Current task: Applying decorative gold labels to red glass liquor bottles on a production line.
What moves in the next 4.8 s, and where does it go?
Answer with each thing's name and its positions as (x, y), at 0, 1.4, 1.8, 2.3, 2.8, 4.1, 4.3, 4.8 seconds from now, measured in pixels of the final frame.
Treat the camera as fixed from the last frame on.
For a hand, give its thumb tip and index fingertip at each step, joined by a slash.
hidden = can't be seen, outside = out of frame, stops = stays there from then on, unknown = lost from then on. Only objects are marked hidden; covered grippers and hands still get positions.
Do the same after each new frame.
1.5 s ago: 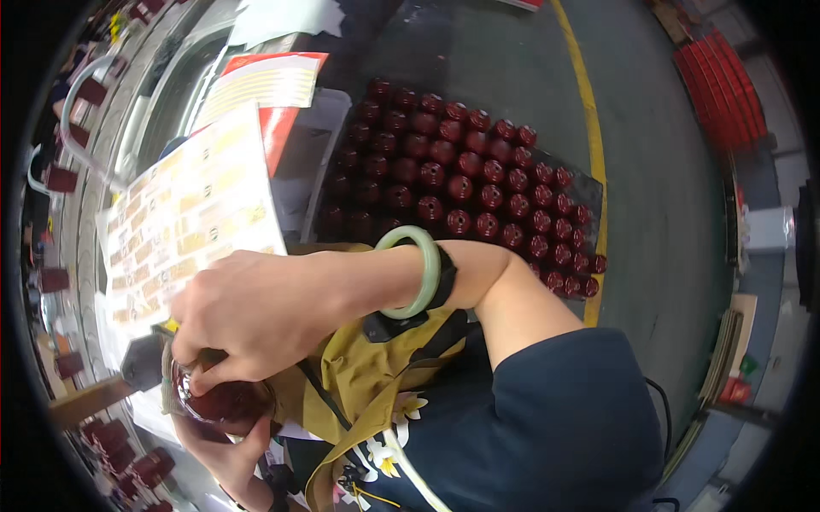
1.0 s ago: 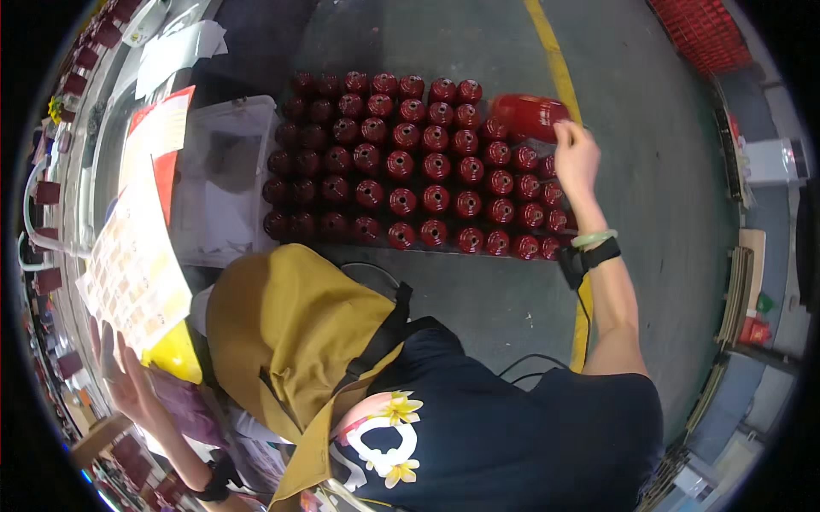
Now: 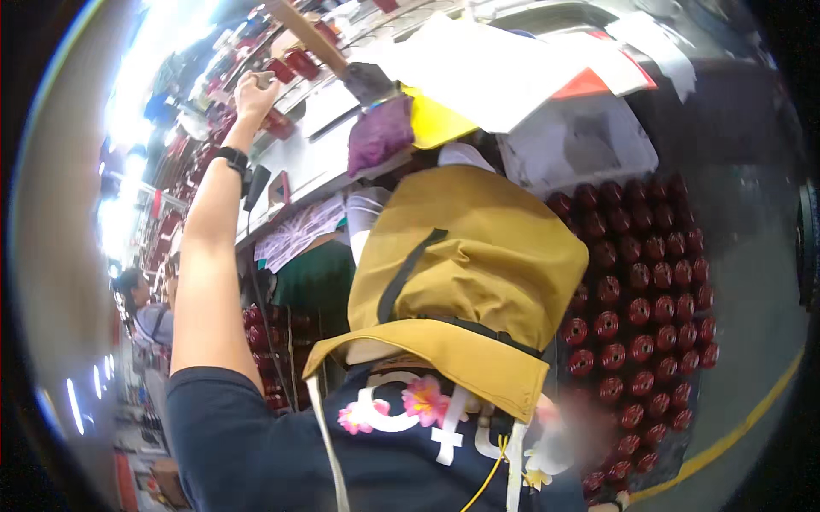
red glass bottle with gold labels: hidden (318, 113) (370, 107) (370, 110) (369, 108) (362, 89) stops
small dark scraper card: hidden hidden hidden (451, 89) hidden hidden (503, 56) (478, 70)
left hand: (277, 83)/(270, 77) (306, 110)/(328, 108) (363, 101)/(379, 118) (359, 119)/(350, 111) (373, 138)/(351, 121) (376, 135)/(354, 105) (365, 131)/(352, 108) (381, 133)/(351, 105)
right hand: (642, 475)/(647, 475) (355, 142)/(355, 91) (369, 140)/(387, 82) (429, 112)/(432, 86) (605, 58)/(615, 60) (499, 60)/(507, 63) (485, 63)/(493, 66) (470, 66)/(477, 69)

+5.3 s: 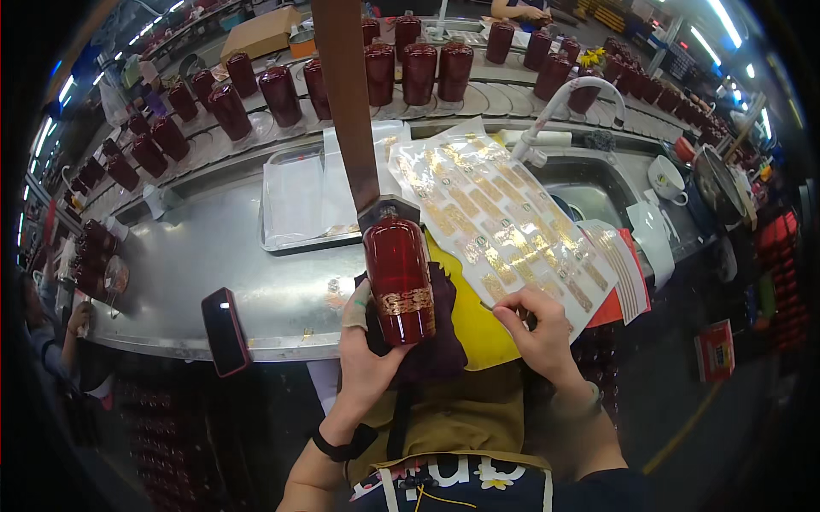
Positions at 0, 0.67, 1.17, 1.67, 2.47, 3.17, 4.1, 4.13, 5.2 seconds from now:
thin gold decal strip: (488, 307) (477, 304) (477, 307) (437, 339) (418, 340) (417, 341) (419, 340) (417, 341) (430, 337)
small dark scraper card: (525, 316) (512, 317) (514, 319) (479, 339) (472, 336) (472, 337) (471, 337) (470, 337) (476, 332)
right hand: (497, 314)/(503, 310) (482, 310)/(486, 309) (486, 313)/(491, 315) (449, 341)/(451, 338) (435, 333)/(445, 332) (436, 336)/(446, 334) (435, 335)/(444, 333) (434, 335)/(444, 333) (443, 332)/(452, 331)

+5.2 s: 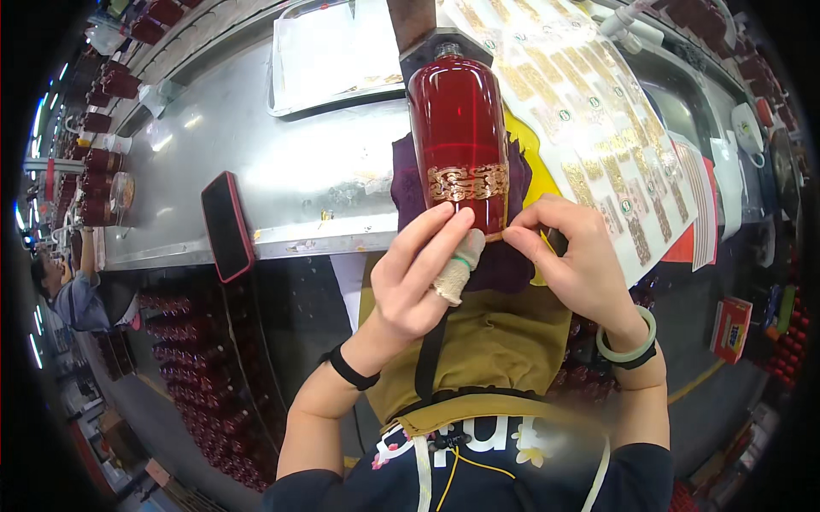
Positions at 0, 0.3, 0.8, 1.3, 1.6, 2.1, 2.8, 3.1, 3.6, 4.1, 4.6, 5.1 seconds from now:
small dark scraper card: (556, 241) (567, 239) (571, 241) (571, 244) (573, 238) (578, 237) (572, 244) (574, 242) (578, 246) (569, 243) (568, 239) (563, 240)
left hand: (461, 241)/(455, 243) (441, 241)/(441, 235) (448, 243)/(444, 230) (461, 240)/(459, 238) (443, 237)/(438, 227) (439, 239)/(440, 238) (445, 232)/(435, 220) (448, 239)/(436, 218) (442, 238)/(436, 228) (457, 235)/(450, 229) (452, 243)/(454, 240) (445, 240)/(439, 222)
right hand: (512, 234)/(522, 233) (522, 234)/(531, 233) (523, 236)/(533, 235) (521, 238)/(530, 237) (526, 233)/(535, 232) (533, 231)/(543, 231) (524, 242)/(535, 239) (528, 238)/(539, 237) (531, 244)/(543, 243) (523, 236)/(533, 235) (521, 235)/(533, 235) (515, 236)/(527, 236)

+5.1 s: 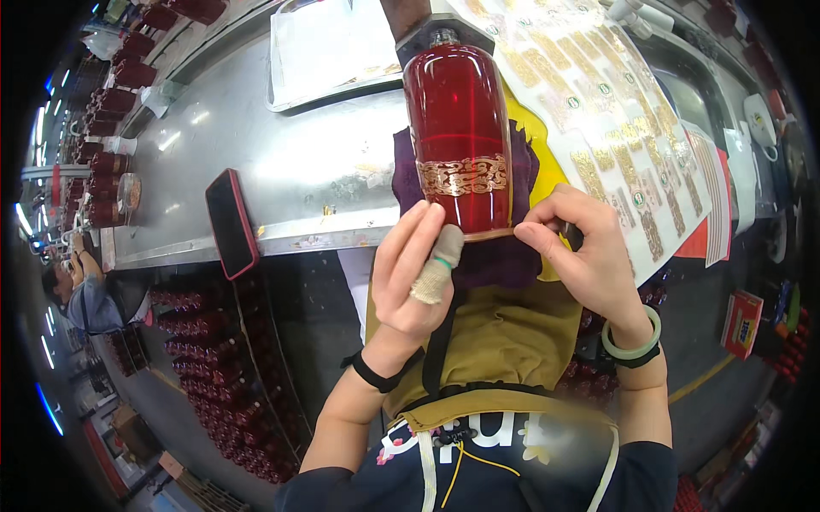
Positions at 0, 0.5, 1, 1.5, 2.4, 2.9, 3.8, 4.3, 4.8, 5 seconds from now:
thin gold decal strip: (488, 234) (482, 234) (492, 233) (477, 235) (487, 235) (483, 235) (475, 236) (484, 233) (468, 237) (472, 237)
small dark scraper card: (571, 236) (567, 234) (574, 235) (563, 234) (565, 234) (505, 217) (558, 239) (557, 229) (542, 228) (546, 227)
left hand: (448, 235)/(440, 217) (451, 230)/(436, 211) (448, 237)/(446, 226) (443, 231)/(435, 221) (449, 237)/(452, 226) (432, 227)/(431, 213) (455, 237)/(442, 216) (457, 232)/(458, 217) (447, 232)/(437, 212) (449, 233)/(437, 212)
right hand: (521, 231)/(534, 231) (516, 231)/(528, 228) (523, 232)/(536, 229) (512, 230)/(524, 227) (514, 227)/(526, 224) (475, 222)/(494, 220) (505, 236)/(521, 233) (511, 221)/(528, 219) (483, 229)/(511, 225) (488, 232)/(508, 223)

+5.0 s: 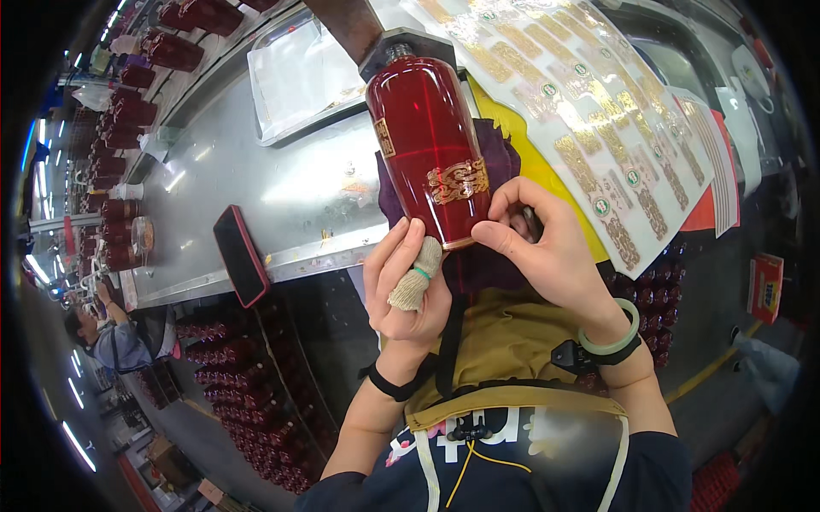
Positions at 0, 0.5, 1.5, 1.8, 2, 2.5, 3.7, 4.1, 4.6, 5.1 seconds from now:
red glass bottle with gold labels: (428, 147) (428, 148) (432, 131) (418, 142) (420, 140) (425, 145) (426, 148) (428, 149) (436, 144) (437, 144)
thin gold decal strip: (459, 243) (462, 240) (428, 232) (418, 230) (425, 232) (442, 238) (443, 241) (454, 239) (460, 232) (459, 234)
small dark scraper card: (532, 223) (533, 221) (499, 240) (493, 238) (485, 244) (490, 240) (492, 242) (516, 246) (550, 205) (530, 174)
left hand: (438, 241)/(420, 224) (434, 243)/(418, 225) (431, 240)/(437, 195) (408, 233)/(388, 192) (416, 230)/(398, 189) (429, 233)/(397, 189) (432, 233)/(402, 183) (438, 234)/(399, 188) (438, 238)/(397, 179) (418, 203)/(393, 152)
right hand: (472, 236)/(494, 224) (482, 221)/(490, 220) (480, 239)/(482, 227) (482, 224)/(487, 215) (473, 229)/(479, 220) (491, 226)/(492, 217) (492, 230)/(493, 222) (516, 217)/(518, 211) (553, 178)/(546, 170) (479, 204)/(500, 167)

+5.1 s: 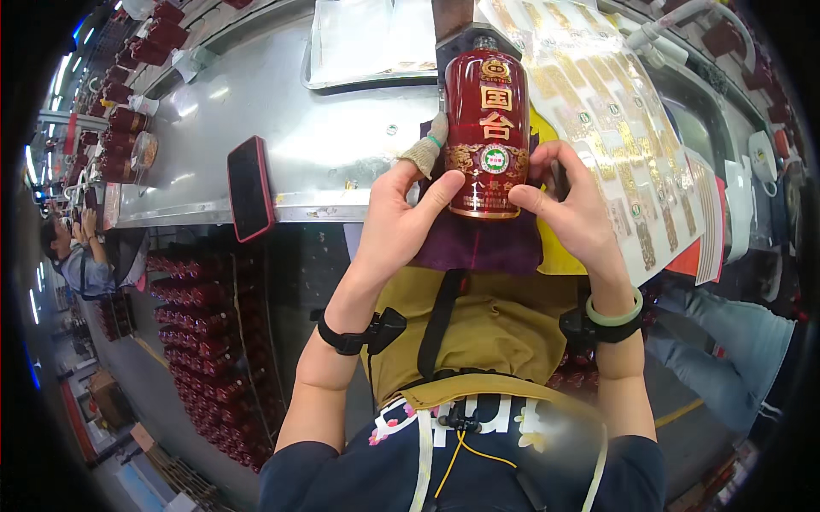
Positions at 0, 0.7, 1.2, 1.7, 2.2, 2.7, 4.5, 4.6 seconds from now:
red glass bottle with gold labels: (487, 131) (489, 133) (488, 134) (489, 134) (488, 133) (487, 133) (452, 132) (473, 157)
thin gold decal strip: (484, 214) (488, 218) (487, 219) (490, 220) (484, 218) (485, 218) (455, 211) (473, 213)
small dark scraper card: (557, 179) (555, 177) (554, 178) (554, 179) (527, 172) (512, 138) (530, 3) hidden
left hand: (460, 175)/(444, 126) (474, 192)/(446, 129) (471, 195)/(446, 126) (469, 203)/(443, 125) (474, 215)/(449, 143) (483, 212)/(443, 135) (384, 69)/(429, 83) (432, 84)/(449, 84)
right hand: (509, 193)/(532, 167) (511, 189)/(532, 168) (509, 190)/(531, 167) (510, 191)/(533, 171) (540, 178)/(531, 156) (525, 161)/(513, 135) (527, 17)/(528, 10) (528, 29)/(533, 21)

